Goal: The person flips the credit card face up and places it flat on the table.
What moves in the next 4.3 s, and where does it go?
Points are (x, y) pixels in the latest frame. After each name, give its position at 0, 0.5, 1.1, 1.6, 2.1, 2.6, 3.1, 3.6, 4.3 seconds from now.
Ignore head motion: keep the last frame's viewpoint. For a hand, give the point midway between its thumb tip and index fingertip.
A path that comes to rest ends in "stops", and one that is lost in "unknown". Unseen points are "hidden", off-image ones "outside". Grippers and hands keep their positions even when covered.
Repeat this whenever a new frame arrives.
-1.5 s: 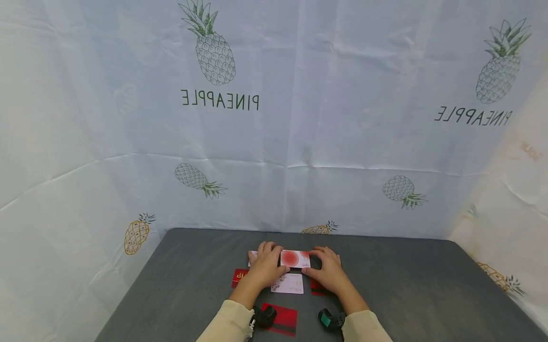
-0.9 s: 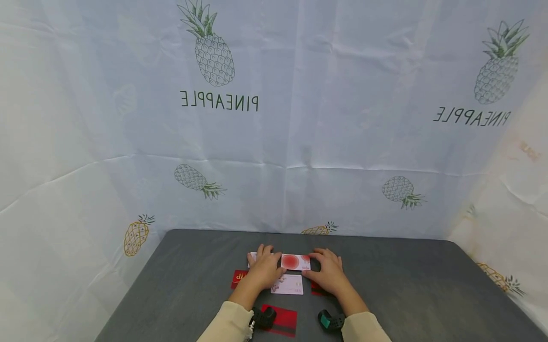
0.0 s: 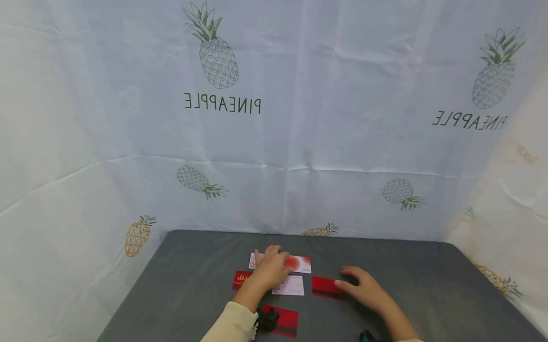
left hand: (291, 266) (313, 294) (313, 294) (313, 294) (314, 295) (321, 287) (328, 289) (328, 286) (326, 283)
right hand: (338, 281) (340, 294) (337, 295) (337, 295) (338, 294) (336, 290) (329, 290) (332, 288) (334, 284)

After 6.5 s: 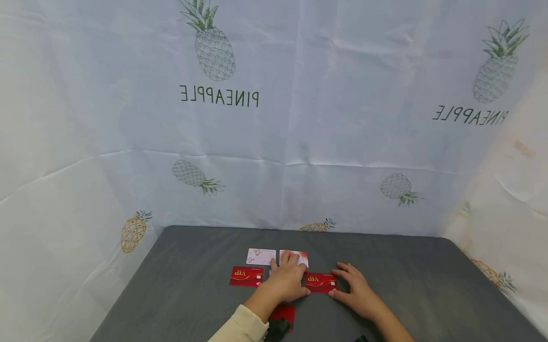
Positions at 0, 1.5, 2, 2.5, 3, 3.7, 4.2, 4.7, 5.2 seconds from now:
red VIP credit card: (283, 314) (278, 307) (277, 304) (280, 297) (283, 292) (283, 292) (280, 290) (278, 288) (281, 299)
left hand: (309, 286) (266, 310) (265, 310) (270, 302) (279, 300) (280, 293) (275, 293) (272, 293) (272, 307)
right hand: (331, 285) (287, 315) (284, 309) (284, 304) (278, 300) (283, 296) (284, 295) (285, 292) (288, 305)

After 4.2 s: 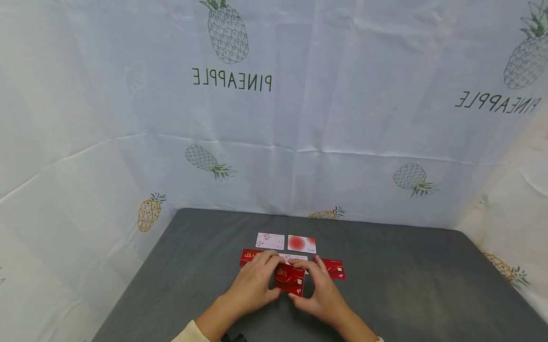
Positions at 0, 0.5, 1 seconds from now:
left hand: (284, 280) (280, 280) (280, 294)

